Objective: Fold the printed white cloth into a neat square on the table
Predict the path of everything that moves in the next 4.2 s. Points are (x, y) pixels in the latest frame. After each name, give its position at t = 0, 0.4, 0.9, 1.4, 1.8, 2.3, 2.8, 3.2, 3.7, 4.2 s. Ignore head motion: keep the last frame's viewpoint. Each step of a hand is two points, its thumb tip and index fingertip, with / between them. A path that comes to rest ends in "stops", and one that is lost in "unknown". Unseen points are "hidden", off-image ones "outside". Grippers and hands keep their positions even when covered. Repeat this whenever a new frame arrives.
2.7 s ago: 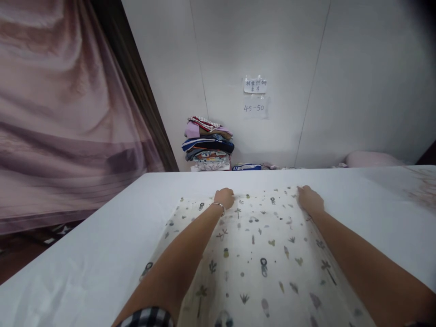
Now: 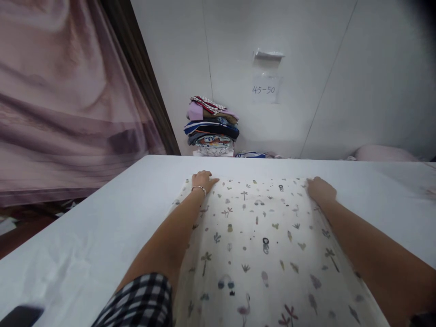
printed white cloth: (253, 241) (250, 240) (249, 258) (249, 258) (243, 262) (245, 268) (245, 258) (246, 272) (255, 265) (254, 259)
left hand: (219, 179)/(212, 177) (211, 196)/(203, 185) (211, 237)/(209, 215) (190, 322)/(193, 277) outside outside outside outside outside outside/(149, 302)
right hand: (310, 180)/(313, 184) (308, 180)/(314, 182) (323, 240)/(323, 219) (414, 278)/(394, 259) outside outside outside outside outside outside/(344, 295)

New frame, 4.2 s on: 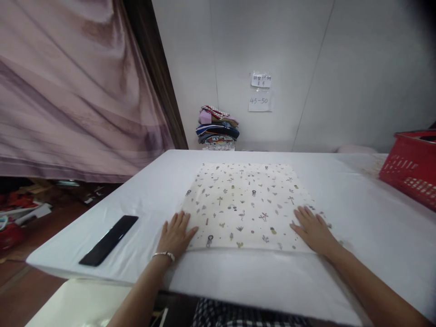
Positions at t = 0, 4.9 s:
left hand: (195, 227)/(191, 213) (184, 227)/(182, 221)
right hand: (292, 225)/(292, 211) (340, 227)/(338, 221)

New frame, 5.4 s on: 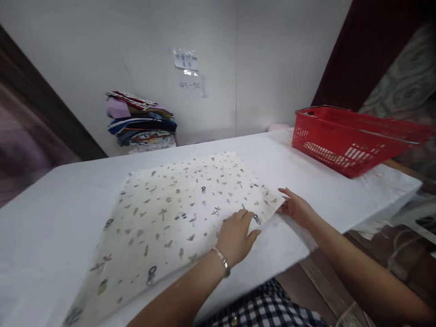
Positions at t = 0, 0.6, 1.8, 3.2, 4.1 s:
printed white cloth: (183, 204) (178, 205) (190, 203) (200, 203) (200, 203)
left hand: (258, 232)/(255, 216) (267, 196)/(268, 196) (185, 256)/(203, 234) (152, 178)/(142, 175) (152, 178)/(142, 175)
right hand: (283, 190)/(278, 190) (282, 198)/(281, 193) (284, 210)/(278, 204) (225, 154)/(227, 153) (234, 151)/(235, 151)

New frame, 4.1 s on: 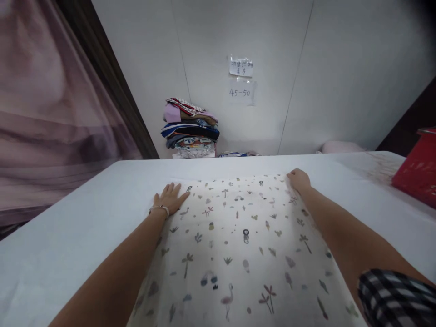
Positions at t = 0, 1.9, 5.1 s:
printed white cloth: (235, 238) (235, 246) (293, 251)
left hand: (188, 192)/(180, 185) outside unknown
right hand: (289, 175)/(290, 174) outside/(351, 316) outside/(362, 281)

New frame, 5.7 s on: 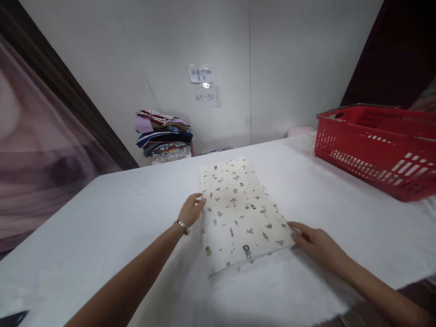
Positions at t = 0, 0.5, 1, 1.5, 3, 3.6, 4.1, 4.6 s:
printed white cloth: (238, 205) (237, 207) (228, 228) (230, 224) stops
left hand: (206, 199)/(204, 195) (215, 235)/(213, 239) (192, 269)/(189, 268) (184, 257)/(185, 270) (215, 252)/(209, 229) (213, 253)/(209, 228) (215, 252)/(209, 229) (197, 251)/(201, 235)
right hand: (293, 234)/(287, 223) (283, 221)/(288, 210) (278, 250)/(274, 241) (257, 207)/(262, 204) (234, 203)/(241, 188) (206, 182)/(210, 174) (234, 183)/(237, 173) (266, 214)/(260, 201)

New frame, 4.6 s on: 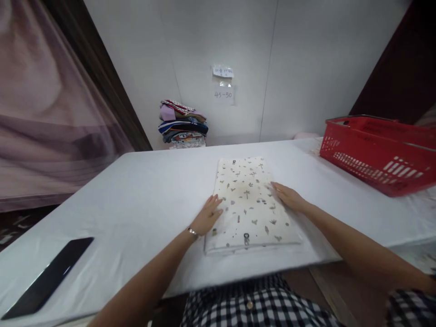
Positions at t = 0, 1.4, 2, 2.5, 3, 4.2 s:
left hand: (220, 211)/(222, 202) (215, 243)/(217, 238) (215, 245)/(214, 249) (217, 244)/(220, 241) (210, 250)/(211, 246) (236, 250)/(236, 249)
right hand: (276, 191)/(270, 183) (297, 233)/(302, 240) (296, 234)/(302, 241) (297, 233)/(302, 234) (297, 234)/(304, 237) (275, 249)/(268, 241)

